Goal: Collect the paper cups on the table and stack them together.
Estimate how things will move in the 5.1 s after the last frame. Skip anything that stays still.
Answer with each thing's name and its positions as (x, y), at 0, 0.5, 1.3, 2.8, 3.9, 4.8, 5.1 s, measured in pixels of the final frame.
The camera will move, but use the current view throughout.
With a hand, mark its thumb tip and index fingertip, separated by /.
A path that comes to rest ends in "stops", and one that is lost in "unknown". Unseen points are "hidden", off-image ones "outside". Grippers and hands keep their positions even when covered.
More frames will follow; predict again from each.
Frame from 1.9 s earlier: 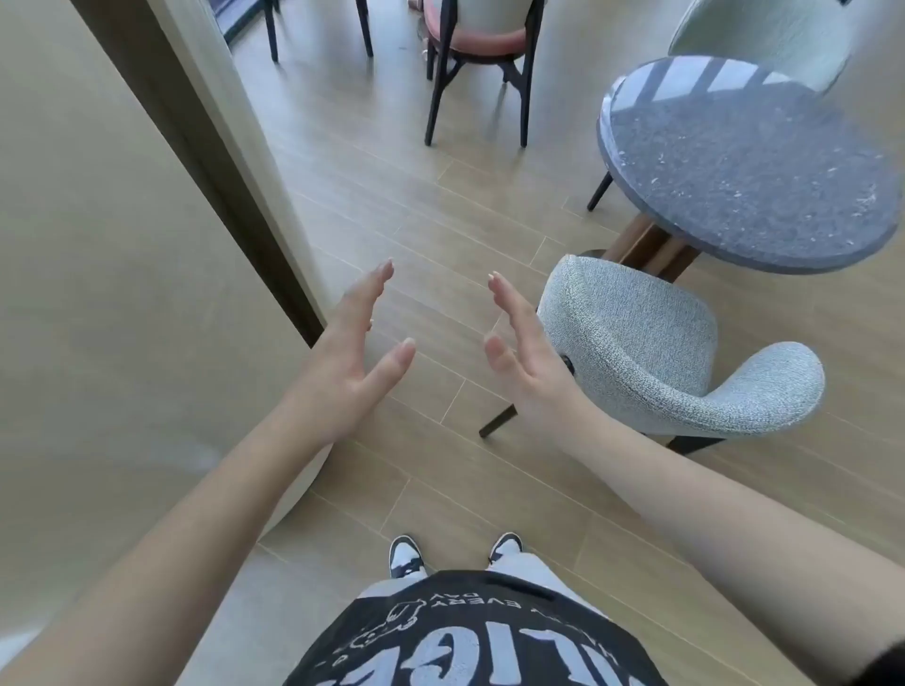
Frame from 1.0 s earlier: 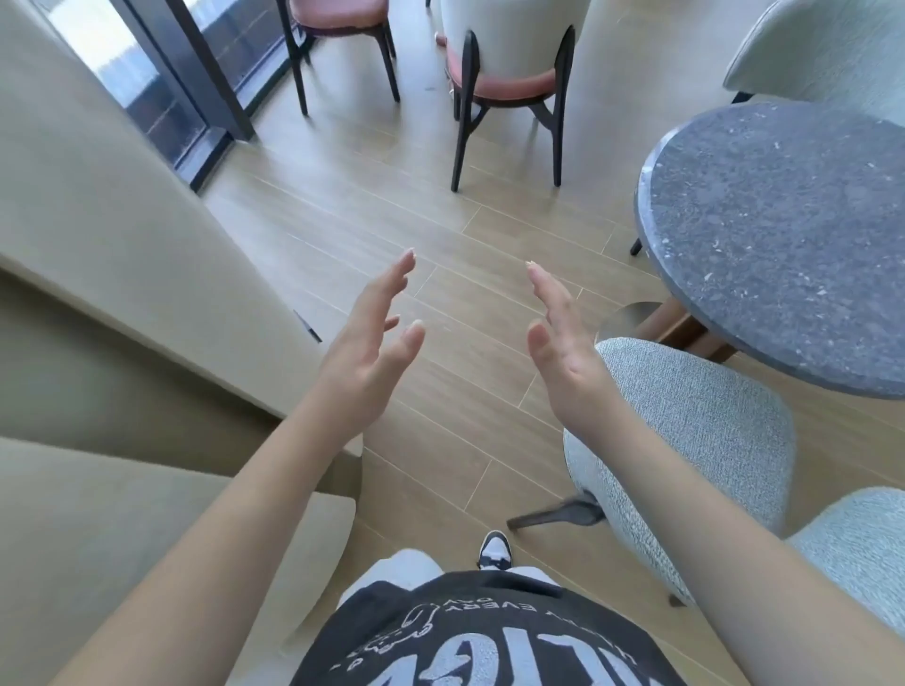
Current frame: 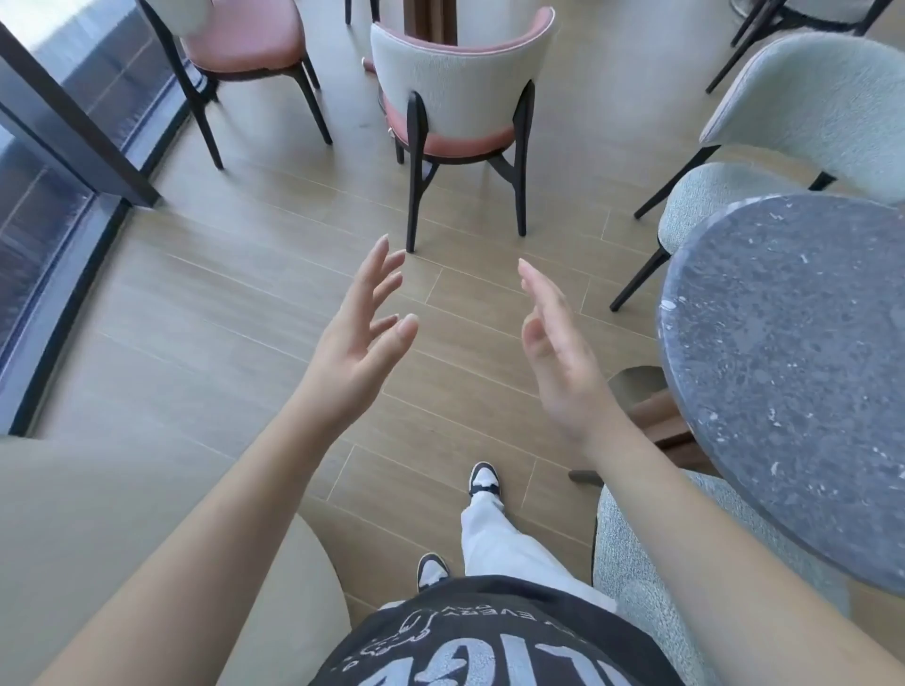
left hand: (411, 311)/(382, 242) (414, 128)/(382, 86) outside outside outside outside outside
right hand: (532, 314)/(518, 268) (496, 67)/(480, 74) outside outside outside outside outside

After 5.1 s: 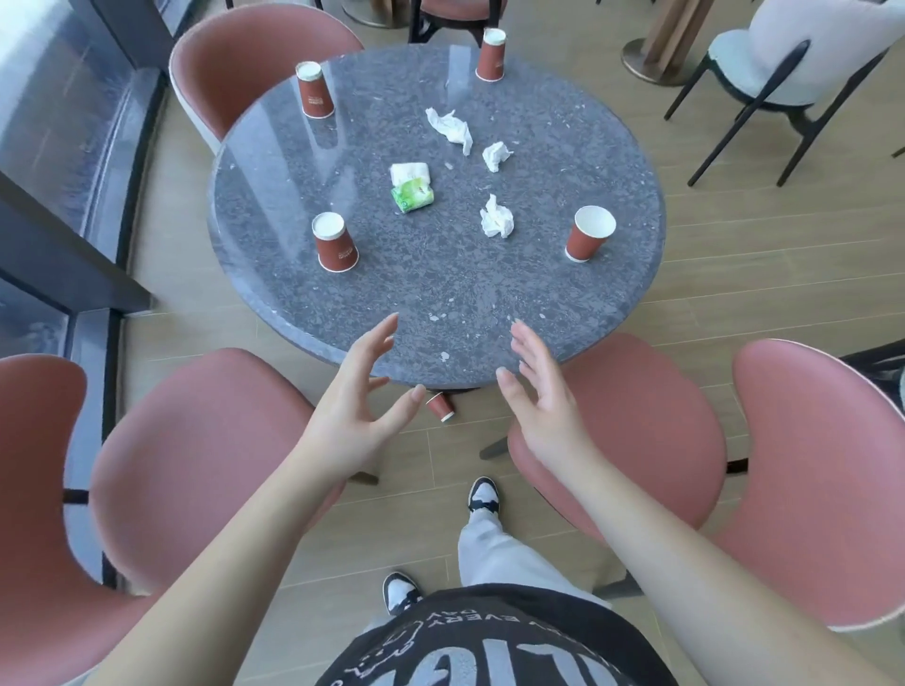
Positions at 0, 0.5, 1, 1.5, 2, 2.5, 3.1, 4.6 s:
red paper cup: (588, 233) (588, 233) (580, 229) (535, 238) (401, 258) (299, 258) (242, 246) (377, 238)
red paper cup: (334, 242) (334, 242) (334, 242) (334, 242) (334, 242) (334, 242) (327, 253) (373, 179)
left hand: (421, 390)/(395, 316) (496, 276)/(473, 217) (503, 250)/(473, 194) (484, 257)/(467, 198) (418, 299)/(389, 234) (325, 279)/(298, 238) (278, 263)/(239, 231) (413, 244)/(383, 212)
right hand: (497, 374)/(513, 327) (565, 231)/(582, 202) (559, 244)/(579, 204) (528, 239)/(542, 199) (389, 266)/(397, 214) (290, 204)/(306, 210) (298, 243)/(319, 219) (383, 195)/(378, 200)

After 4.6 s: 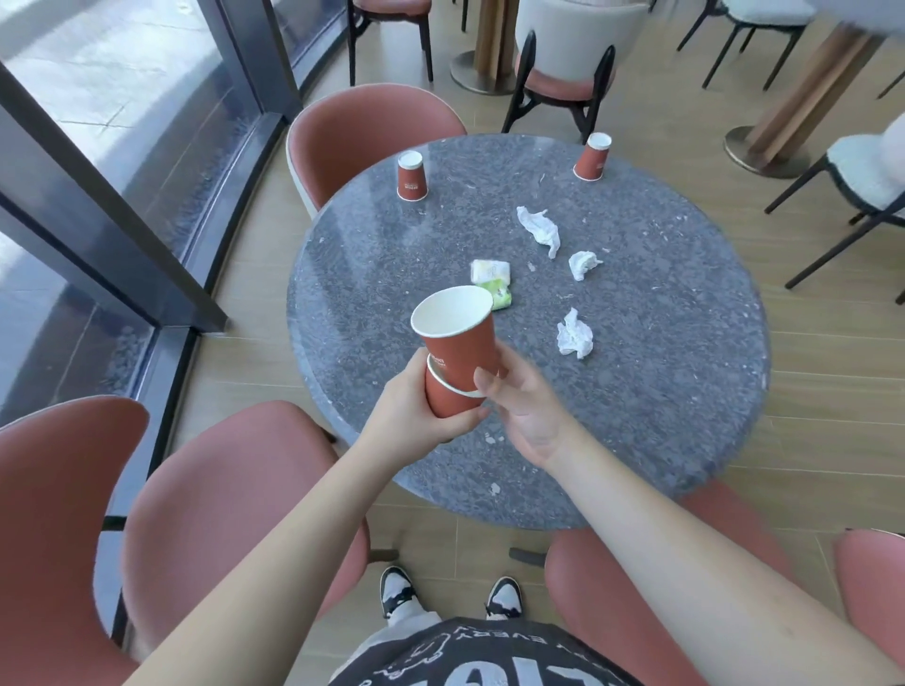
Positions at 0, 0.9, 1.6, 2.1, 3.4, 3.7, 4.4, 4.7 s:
red paper cup: (450, 397) (496, 429) (574, 435) (719, 498) hidden hidden hidden hidden
red paper cup: (458, 339) (505, 400) (586, 409) (725, 462) hidden hidden hidden hidden
left hand: (488, 410)/(460, 364) (529, 439)/(500, 372) (617, 462)/(587, 385) (767, 538)/(771, 444) unknown
right hand: (466, 374)/(458, 349) (553, 384)/(520, 338) (595, 422)/(583, 362) (807, 516)/(814, 458) unknown

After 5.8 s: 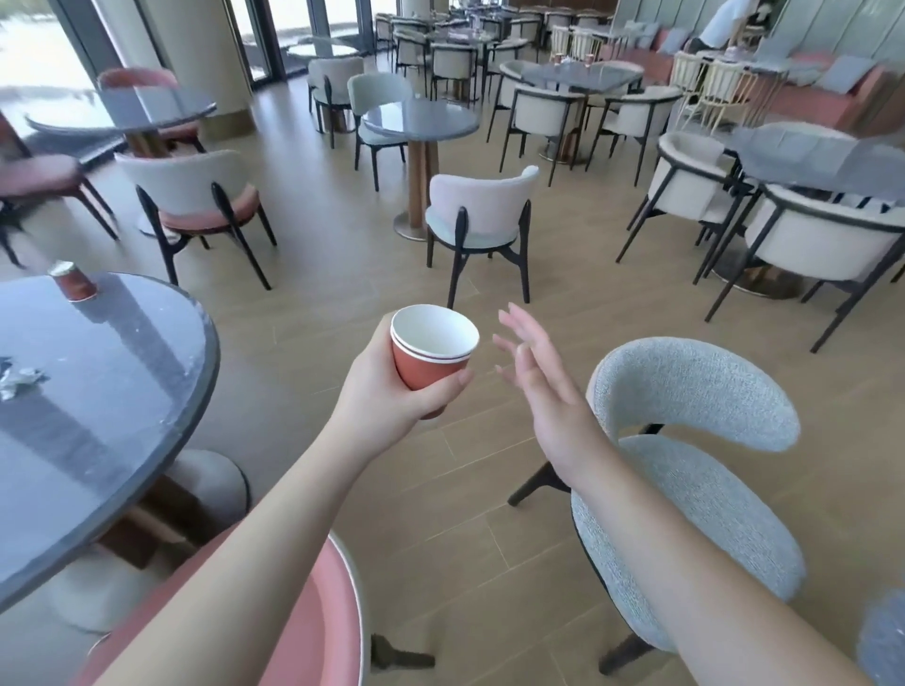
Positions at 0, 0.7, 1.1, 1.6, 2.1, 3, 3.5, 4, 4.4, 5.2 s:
red paper cup: (426, 371) (427, 243) (330, 224) (242, 180) (206, 154) (59, 187) (37, 200) (36, 208) (33, 220) (18, 221)
red paper cup: (433, 339) (427, 220) (325, 206) (237, 165) (200, 142) (47, 178) (25, 195) (22, 205) (18, 217) (7, 219)
red paper cup: (72, 281) (72, 281) (72, 281) (72, 281) (72, 281) (72, 281) (72, 281) (72, 282) (62, 295) outside
left hand: (472, 373)/(435, 318) (458, 235)/(425, 213) (357, 213)/(324, 200) (265, 173)/(237, 158) (225, 146)/(197, 143) (74, 178)/(42, 178) (51, 193)/(21, 194) (44, 199)/(12, 208) (42, 210)/(6, 220) (29, 214)/outside
right hand: (517, 340)/(506, 306) (498, 201)/(479, 192) (390, 185)/(375, 182) (298, 152)/(287, 151) (258, 111)/(243, 114) (85, 141)/(64, 152) (23, 190)/(14, 209) (61, 266)/(41, 270) (59, 278)/(40, 279) outside

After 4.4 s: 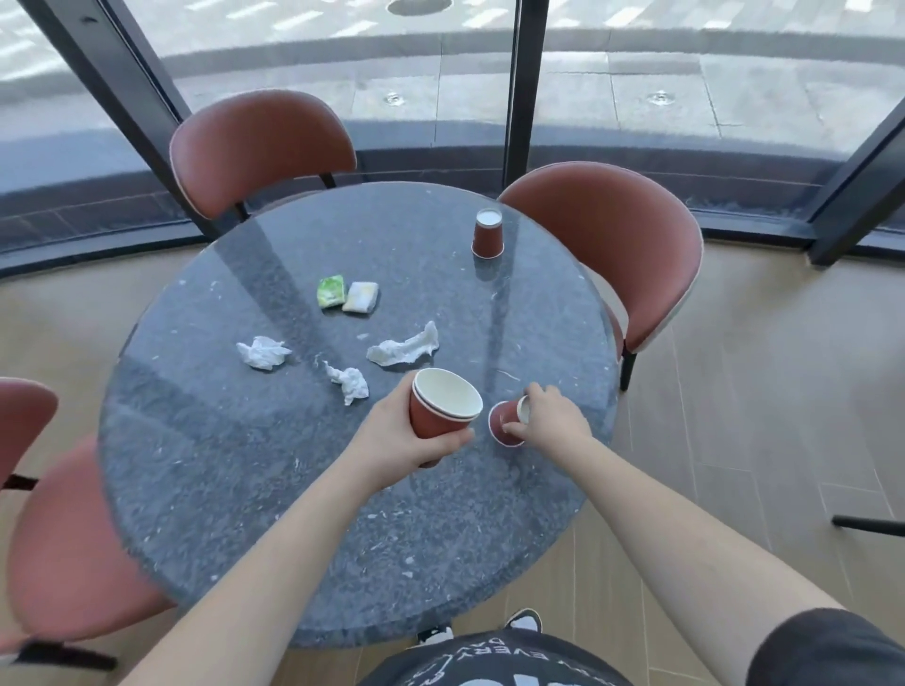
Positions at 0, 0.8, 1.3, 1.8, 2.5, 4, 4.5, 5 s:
red paper cup: (436, 421) (442, 398) (421, 395) (478, 393) (627, 337) (530, 220) (509, 234) (514, 229)
red paper cup: (445, 399) (443, 384) (424, 383) (481, 382) (628, 326) (526, 214) (505, 227) (510, 222)
red paper cup: (511, 420) (451, 331) (451, 358) (499, 366) (615, 318) (509, 223) (489, 235) (493, 230)
red paper cup: (488, 235) (488, 235) (488, 235) (488, 235) (488, 235) (486, 238) (466, 237) (458, 186)
left hand: (474, 434)/(450, 381) (475, 412)/(459, 361) (456, 408)/(438, 346) (517, 410)/(501, 342) (669, 340)/(621, 304) (555, 205)/(509, 209) (532, 218)/(483, 223) (536, 211)/(488, 219)
right hand: (506, 423)/(529, 397) (441, 362)/(451, 341) (432, 396)/(456, 327) (486, 377)/(502, 323) (704, 307)/(682, 274) (487, 224)/(463, 208) (484, 223)/(467, 210) (493, 164)/(473, 184)

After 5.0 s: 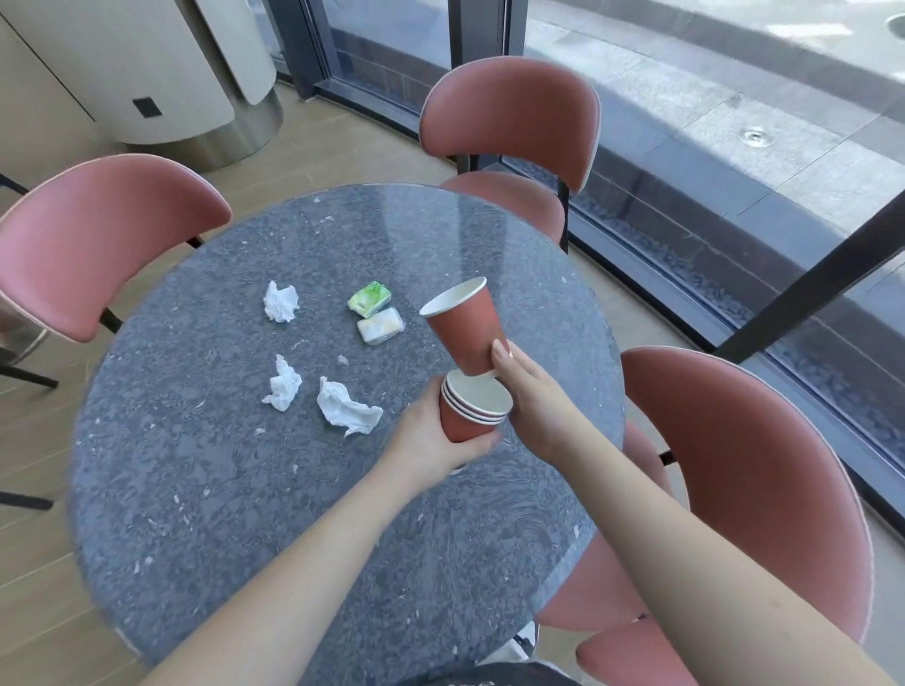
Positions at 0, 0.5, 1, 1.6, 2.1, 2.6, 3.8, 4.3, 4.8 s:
red paper cup: (464, 427) (464, 438) (476, 477) (464, 569) (679, 638) outside outside outside outside
red paper cup: (470, 414) (466, 426) (480, 464) (469, 557) (695, 625) outside outside outside outside
red paper cup: (477, 397) (467, 416) (482, 455) (474, 546) (705, 614) outside outside outside outside
red paper cup: (465, 324) (475, 363) (489, 421) (494, 508) (706, 563) outside outside outside outside
left hand: (501, 436)/(465, 386) (502, 449)/(467, 401) (522, 487)/(486, 427) (514, 600)/(486, 499) outside/(711, 583) outside outside outside outside
right hand: (488, 343)/(465, 339) (477, 412)/(468, 374) (496, 460)/(490, 393) (476, 561)/(484, 486) (878, 685)/(829, 568) outside outside outside outside

